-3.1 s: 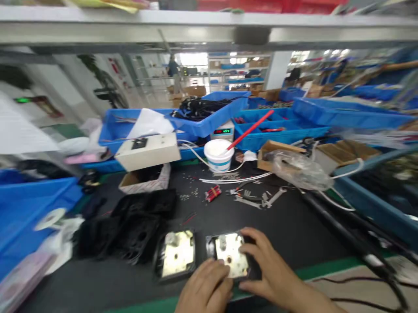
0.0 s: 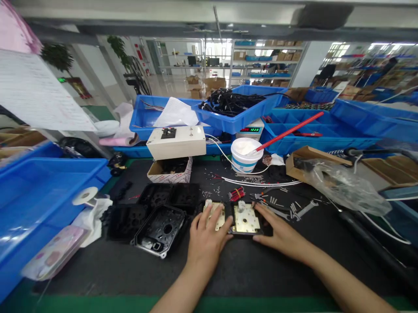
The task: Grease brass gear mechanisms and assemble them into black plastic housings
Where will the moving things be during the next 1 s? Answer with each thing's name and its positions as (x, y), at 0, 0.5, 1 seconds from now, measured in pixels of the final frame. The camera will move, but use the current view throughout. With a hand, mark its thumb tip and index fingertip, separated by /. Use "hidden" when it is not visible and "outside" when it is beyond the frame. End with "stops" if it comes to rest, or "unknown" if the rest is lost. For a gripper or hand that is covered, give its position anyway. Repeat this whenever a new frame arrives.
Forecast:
black housing with brass mechanism fitted: (213, 217) (215, 202) (215, 202)
black housing with brass mechanism fitted: (246, 218) (243, 200) (243, 200)
black plastic housing: (159, 230) (163, 230) (228, 252)
left hand: (229, 234)/(231, 220) (192, 242)/(184, 228) (232, 291)/(236, 284)
right hand: (255, 238)/(252, 206) (277, 228)/(273, 218) (280, 260)/(271, 252)

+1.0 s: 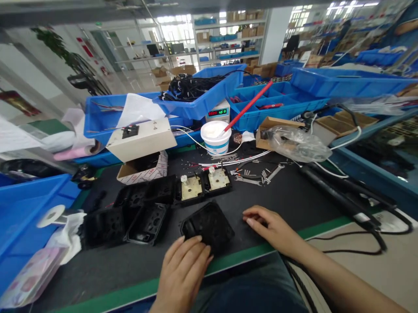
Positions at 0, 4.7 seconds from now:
red-handled grease brush: (248, 107) (262, 100)
right hand: (248, 221)/(242, 217) (238, 95)/(243, 108)

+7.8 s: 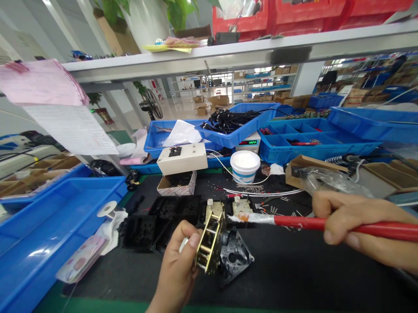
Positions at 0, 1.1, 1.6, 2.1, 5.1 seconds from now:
red-handled grease brush: (320, 224) (320, 212) (318, 230) (313, 218) (258, 143)
brass gear mechanism: (211, 238) (211, 246) (209, 244) (203, 238) (220, 238)
left hand: (201, 230)/(195, 248) (200, 235)/(195, 250) (198, 232)/(194, 248) (190, 224)/(189, 231) (199, 242)/(203, 244)
right hand: (336, 232)/(326, 251) (327, 211)/(315, 219) (334, 226)/(323, 243) (305, 215)/(292, 221) unknown

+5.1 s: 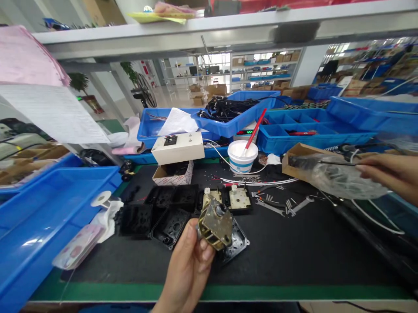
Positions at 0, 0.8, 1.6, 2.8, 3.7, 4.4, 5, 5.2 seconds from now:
brass gear mechanism: (216, 224) (229, 225) (230, 222) (221, 210) (230, 200) (221, 200) stops
left hand: (195, 228)/(199, 230) (211, 228)/(215, 234) (216, 234)/(218, 231) (207, 229)/(213, 220) (232, 219)/(229, 207) (225, 213)/(222, 204) (226, 212)/(221, 209) (222, 213)/(221, 207)

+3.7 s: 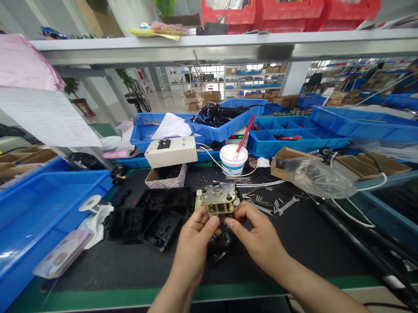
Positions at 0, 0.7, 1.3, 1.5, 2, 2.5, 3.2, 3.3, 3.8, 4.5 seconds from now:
black plastic housing: (220, 243) (220, 243) (220, 243) (220, 243) (220, 243) (220, 243) (220, 243) (220, 243) (218, 244) (235, 254)
brass gear mechanism: (219, 198) (211, 199) (210, 196) (211, 198) (210, 198) (211, 199) (209, 201) (209, 201) (236, 219) (236, 247)
left hand: (220, 215)/(218, 205) (213, 210)/(211, 203) (214, 209)/(210, 208) (211, 210)/(211, 206) (211, 211)/(210, 204) (210, 215)/(213, 208) (208, 215)/(207, 210) (205, 214)/(206, 211) (204, 232)/(219, 235) (228, 277)/(219, 227)
right hand: (230, 220)/(236, 229) (226, 213)/(227, 219) (226, 213)/(228, 215) (227, 212)/(225, 219) (225, 214)/(229, 219) (230, 215)/(225, 229) (229, 224)/(230, 218) (237, 221)/(232, 217) (244, 205)/(235, 205) (238, 227)/(236, 229)

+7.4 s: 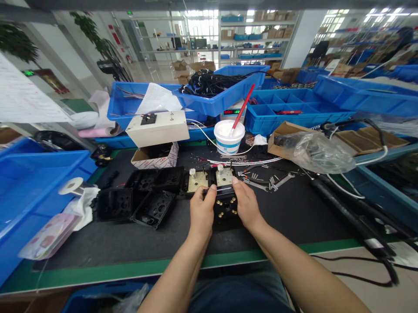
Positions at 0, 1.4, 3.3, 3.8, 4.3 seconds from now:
black plastic housing: (226, 208) (253, 218) (251, 169) stops
brass gear mechanism: (226, 206) (255, 215) (252, 167) stops
left hand: (215, 185)/(214, 196) (257, 237)/(258, 237) unknown
right hand: (234, 180)/(232, 194) (267, 231)/(262, 227) outside unknown

